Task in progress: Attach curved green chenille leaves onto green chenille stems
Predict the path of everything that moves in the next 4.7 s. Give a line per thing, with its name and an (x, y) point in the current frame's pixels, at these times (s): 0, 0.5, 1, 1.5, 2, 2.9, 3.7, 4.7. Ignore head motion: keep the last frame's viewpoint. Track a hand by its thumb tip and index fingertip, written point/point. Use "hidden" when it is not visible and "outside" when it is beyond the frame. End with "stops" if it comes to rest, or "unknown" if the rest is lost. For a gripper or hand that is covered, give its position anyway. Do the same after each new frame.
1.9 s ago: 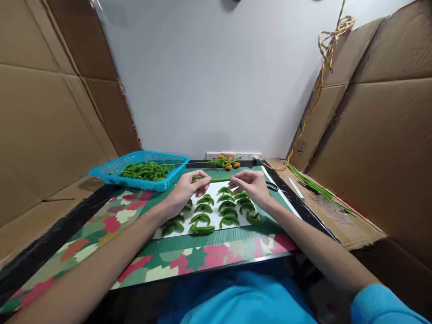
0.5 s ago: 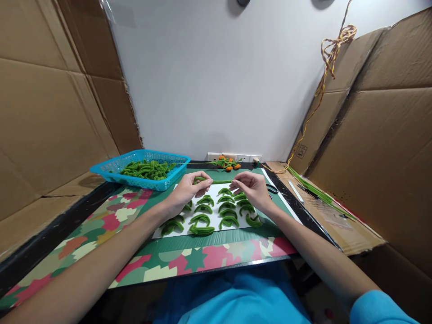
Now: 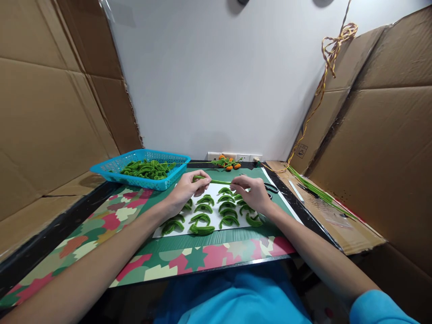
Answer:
bundle of green chenille stems: (220, 182) (216, 184) (220, 175) (223, 185) (223, 184) (227, 189) (228, 180) (228, 187)
left hand: (214, 178)/(208, 183) (210, 174)/(207, 179) (213, 180)/(212, 177) (218, 184)/(215, 192) (222, 185)/(212, 198) (221, 184)/(214, 199) (212, 173)/(198, 190) (214, 176)/(203, 193)
right hand: (231, 186)/(230, 187) (233, 192)/(231, 199) (235, 176)/(231, 179) (231, 186)/(231, 184) (233, 179)/(229, 183) (234, 180)/(236, 199) (242, 175)/(242, 191) (239, 186)/(240, 198)

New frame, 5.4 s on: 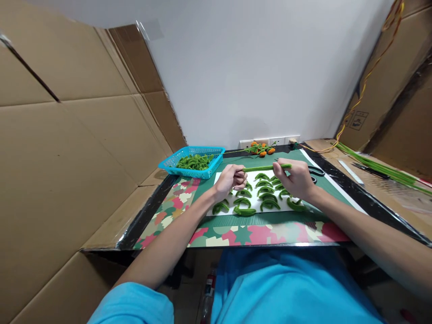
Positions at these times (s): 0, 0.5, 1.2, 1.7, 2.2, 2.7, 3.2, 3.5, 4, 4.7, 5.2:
bundle of green chenille stems: (263, 168) (263, 166) (266, 168) (265, 167) (263, 169) (263, 170) (265, 168) (268, 159) (270, 164) (270, 163) (272, 160)
left hand: (248, 166)/(233, 176) (248, 162)/(239, 173) (252, 162)/(242, 175) (248, 157)/(240, 170) (246, 159)/(236, 171) (247, 159)/(239, 170) (247, 157)/(237, 169) (247, 158)/(240, 170) (261, 174)/(256, 175) (261, 175)/(256, 179) (261, 173)/(258, 176)
right hand: (274, 164)/(285, 178) (275, 162)/(282, 178) (277, 165)/(281, 180) (275, 166)/(280, 180) (272, 169)/(279, 182) (272, 170)/(281, 183) (275, 169)/(271, 176) (279, 152)/(274, 169) (272, 155)/(272, 172) (271, 156)/(271, 170) (265, 163)/(267, 176)

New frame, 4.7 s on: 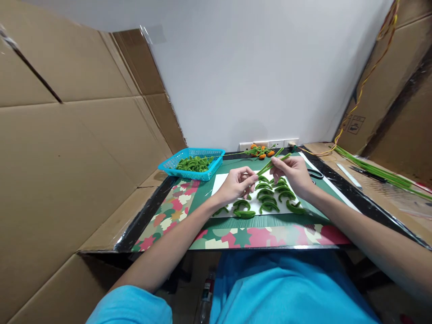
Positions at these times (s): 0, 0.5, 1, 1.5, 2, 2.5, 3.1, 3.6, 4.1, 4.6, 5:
bundle of green chenille stems: (270, 165) (272, 162) (274, 160) (268, 165) (259, 168) (259, 169) (260, 170) stops
left hand: (261, 177)/(256, 181) (260, 175)/(258, 178) (255, 170)/(255, 171) (259, 173)/(256, 176) (253, 165)/(250, 169) (254, 167)/(252, 168) (258, 171)/(253, 173) (256, 170)/(251, 172) (255, 169)/(248, 172) (257, 171)/(249, 174) (255, 172)/(250, 175)
right hand: (271, 159)/(271, 172) (265, 165)/(267, 178) (273, 156)/(275, 170) (267, 166)/(265, 165) (264, 170)/(265, 168) (265, 171)/(265, 169) (263, 173)/(263, 169) (263, 173)/(264, 172) (262, 176)/(263, 174) stops

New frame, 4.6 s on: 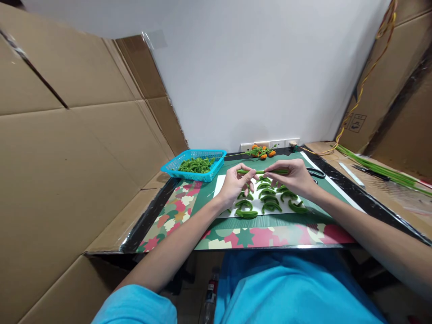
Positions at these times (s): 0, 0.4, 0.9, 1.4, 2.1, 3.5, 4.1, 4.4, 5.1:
left hand: (259, 171)/(251, 174) (257, 172)/(252, 175) (261, 173)/(256, 175) (259, 170)/(256, 176) (261, 171)/(256, 173) (266, 179)/(261, 181) (265, 179)/(262, 180) (262, 173)/(261, 178) (264, 176)/(260, 176)
right hand: (265, 176)/(265, 175) (265, 177)/(266, 176) (265, 176)/(265, 176) (271, 174)/(266, 176) (266, 174)/(267, 175) (267, 183)/(272, 191) (266, 182)/(272, 191) (270, 177)/(267, 177) (269, 178)/(266, 176)

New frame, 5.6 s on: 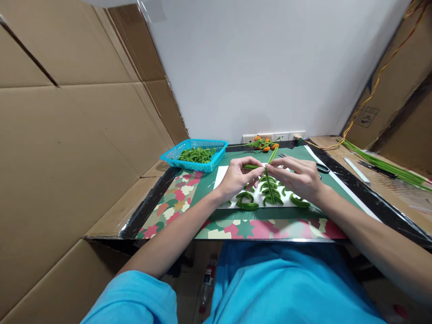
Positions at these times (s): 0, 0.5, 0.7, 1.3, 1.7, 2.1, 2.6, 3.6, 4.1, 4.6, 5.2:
bundle of green chenille stems: (265, 167) (265, 169) (266, 167) (266, 166) (266, 170) (266, 168) (261, 166) (265, 165) (275, 159) (276, 158) (274, 162)
left hand: (267, 170)/(263, 170) (269, 172)/(266, 170) (266, 172)/(267, 170) (267, 168)/(265, 169) (269, 173)/(268, 176) (264, 175)/(266, 178) (260, 167)/(261, 172) (265, 171)/(266, 171) (260, 158)/(259, 168) (261, 164)/(262, 171) (260, 161)/(255, 166)
right hand: (272, 171)/(264, 170) (271, 170)/(265, 173) (266, 169)/(268, 174) (274, 168)/(267, 167) (273, 173)/(265, 171) (264, 173)/(267, 179) (272, 166)/(268, 167) (263, 168)/(266, 174) (273, 159)/(279, 165) (271, 159)/(278, 168) (271, 163)/(274, 170)

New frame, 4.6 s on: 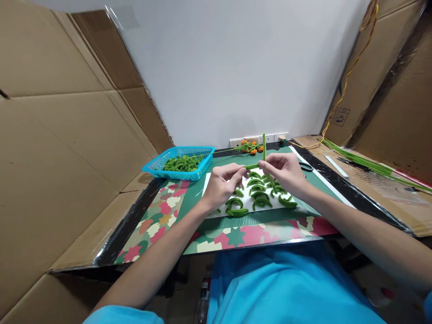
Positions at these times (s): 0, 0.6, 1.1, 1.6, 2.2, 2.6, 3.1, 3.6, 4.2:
bundle of green chenille stems: (262, 164) (260, 168) (260, 161) (255, 163) (249, 176) (250, 176) (253, 176) (258, 176) (253, 173)
left hand: (248, 170)/(249, 177) (246, 168)/(243, 173) (246, 166)/(243, 166) (244, 164)/(242, 169) (249, 166)/(246, 170) (254, 173)/(252, 173) (256, 176)/(257, 179) (257, 181)/(256, 185) (257, 180)/(251, 192)
right hand: (257, 165)/(264, 173) (257, 169)/(261, 175) (260, 162)/(261, 166) (255, 166)/(256, 170) (249, 189)/(252, 188) (247, 187)/(249, 188) (252, 185)/(257, 187) (252, 181)/(260, 187) (254, 173)/(265, 186)

